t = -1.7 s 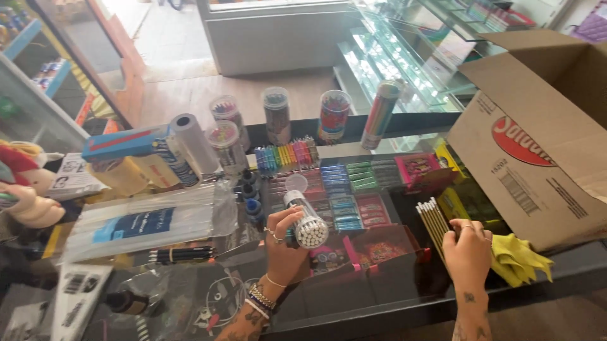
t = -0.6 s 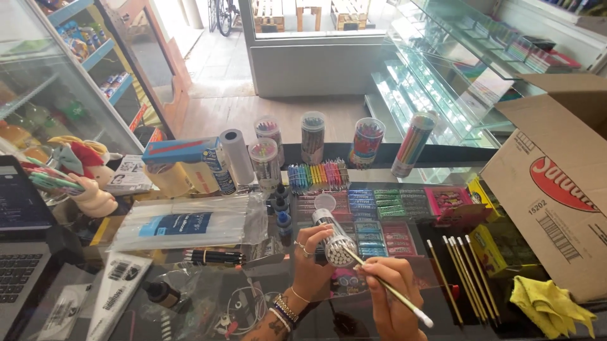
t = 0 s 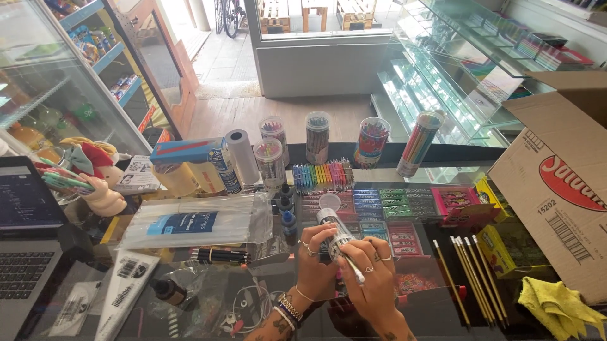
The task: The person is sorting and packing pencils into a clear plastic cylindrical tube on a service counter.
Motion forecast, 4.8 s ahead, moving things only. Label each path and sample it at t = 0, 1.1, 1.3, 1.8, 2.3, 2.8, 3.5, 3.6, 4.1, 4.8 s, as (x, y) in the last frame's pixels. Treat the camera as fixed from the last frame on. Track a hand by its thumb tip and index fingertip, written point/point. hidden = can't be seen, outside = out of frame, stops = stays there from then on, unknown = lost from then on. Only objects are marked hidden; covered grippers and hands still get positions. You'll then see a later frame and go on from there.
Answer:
gold pencil with white eraser: (351, 265) (339, 247) (339, 246) (346, 251) hidden hidden (339, 249) (341, 251) (359, 271) (358, 274)
left hand: (344, 245)/(335, 232) (342, 244)/(333, 231) (342, 244)/(333, 232) (350, 249)/(338, 233) (342, 244)/(338, 233) (344, 245)/(338, 234) (344, 245)/(334, 231) (345, 246)/(331, 231) stops
right hand: (343, 259)/(341, 249) (338, 251)/(342, 242) (336, 249)/(339, 241) (349, 256)/(351, 253) (336, 253)/(340, 257) (339, 255)/(341, 252) (342, 254)/(342, 252) (345, 257)/(346, 253) (393, 308)/(390, 292) (386, 313)/(388, 303)

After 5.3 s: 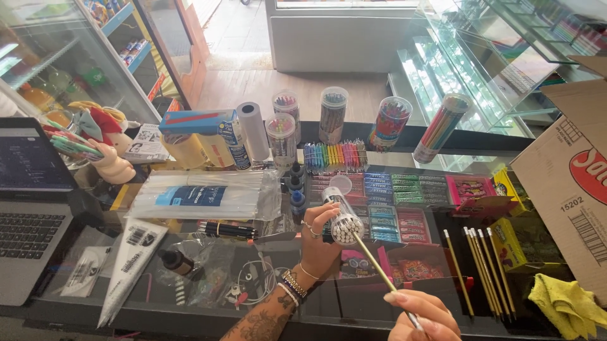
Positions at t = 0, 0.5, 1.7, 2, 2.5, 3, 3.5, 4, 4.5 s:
gold pencil with white eraser: (385, 278) (385, 277) (371, 277) (381, 279) (356, 243) (348, 230) hidden hidden hidden
right hand: (410, 315)/(416, 311) (416, 322)/(426, 313) (402, 317)/(404, 314) (419, 330)/(415, 315) (367, 263)/(363, 251) (353, 233)/(350, 227) (340, 230)/(345, 224) (342, 227)/(339, 230) (379, 244)/(378, 238)

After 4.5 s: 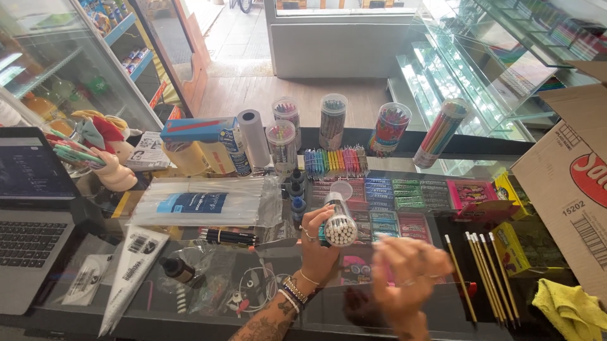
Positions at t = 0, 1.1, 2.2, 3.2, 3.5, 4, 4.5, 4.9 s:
gold pencil with white eraser: (461, 278) (438, 299) hidden hidden hidden hidden hidden hidden
gold pencil with white eraser: (488, 277) (488, 277) (488, 277) (470, 254) (438, 238) (429, 252) (375, 240) hidden
left hand: (351, 233)/(331, 214) (359, 238)/(345, 221) stops
right hand: (381, 250)/(380, 244) (431, 293)/(430, 287) (347, 244)/(352, 230) (472, 274)/(476, 283) (454, 268)/(454, 263) (389, 242)/(386, 238) (366, 240)/(360, 218) (359, 256)/(387, 223)

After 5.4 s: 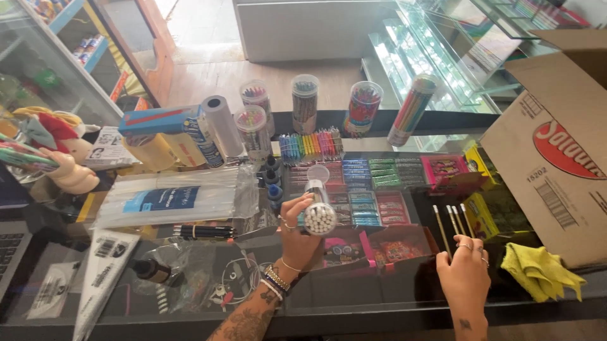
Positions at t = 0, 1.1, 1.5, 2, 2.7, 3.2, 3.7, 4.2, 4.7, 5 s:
gold pencil with white eraser: (444, 237) (340, 260) (320, 238) hidden hidden hidden hidden hidden hidden hidden
gold pencil with white eraser: (454, 223) (454, 223) (454, 223) (450, 223) (439, 239) (331, 273) (321, 239) hidden hidden hidden
left hand: (327, 218)/(309, 202) (334, 223)/(321, 209) (333, 222)/(322, 209) (338, 228)/(323, 208) (337, 225)/(322, 207) (335, 223)/(324, 209) stops
right hand: (444, 255)/(455, 241) (346, 237)/(342, 224) (339, 232)/(337, 207) (447, 251)/(457, 235) (433, 239)/(434, 236) (345, 244)/(348, 236) (339, 255)/(367, 241) (326, 235)/(327, 225) (335, 231)/(339, 226) (332, 229)/(334, 227)

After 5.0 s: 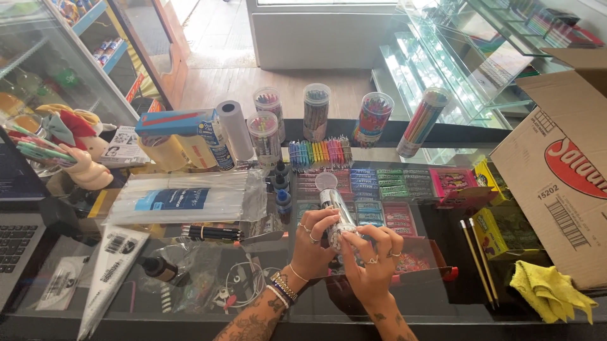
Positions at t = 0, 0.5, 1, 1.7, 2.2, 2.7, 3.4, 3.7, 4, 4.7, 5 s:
gold pencil with white eraser: (477, 261) (477, 261) (469, 243) (396, 275) (352, 236) hidden hidden hidden hidden hidden hidden
gold pencil with white eraser: (484, 260) (484, 260) (484, 260) (484, 260) (484, 260) (484, 260) (453, 256) (408, 293) (364, 255) (371, 261) (373, 262)
left hand: (346, 231)/(338, 218) (350, 236)/(333, 215) (348, 233)/(332, 215) (346, 232)/(334, 215) (345, 231)/(336, 216) (342, 230)/(332, 213) (347, 230)/(337, 210) (346, 228)/(336, 207) (347, 230)/(335, 210) (345, 238)/(343, 225) (350, 252)/(343, 231)
right hand: (342, 236)/(345, 235) (404, 249)/(411, 240) (471, 264)/(478, 267) (383, 269)/(384, 263) (350, 248)/(361, 225) (443, 232)/(459, 219) (462, 254)/(460, 249) (429, 291)/(436, 281) (379, 249)/(368, 242) (351, 247)/(351, 239) (350, 252)/(351, 243)

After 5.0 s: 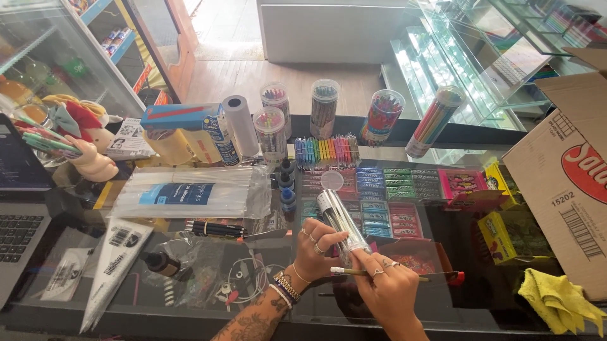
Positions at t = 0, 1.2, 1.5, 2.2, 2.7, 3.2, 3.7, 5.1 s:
gold pencil with white eraser: (377, 275) (390, 280) (381, 275) (384, 272) (383, 273) (415, 306) (389, 282) (372, 278)
left hand: (353, 257)/(347, 235) (343, 236)/(346, 227) (342, 237)/(347, 227) (341, 237)/(353, 231) (338, 239)/(353, 232) (337, 239)/(349, 230) (339, 237)/(348, 229) (344, 249)/(337, 233)
right hand: (353, 257)/(355, 249) (360, 256)/(361, 247) (357, 252)/(358, 243) (360, 251)/(363, 246) (362, 254)/(363, 249) (386, 279)/(391, 269) (368, 264)/(369, 253) (342, 253)/(348, 254)

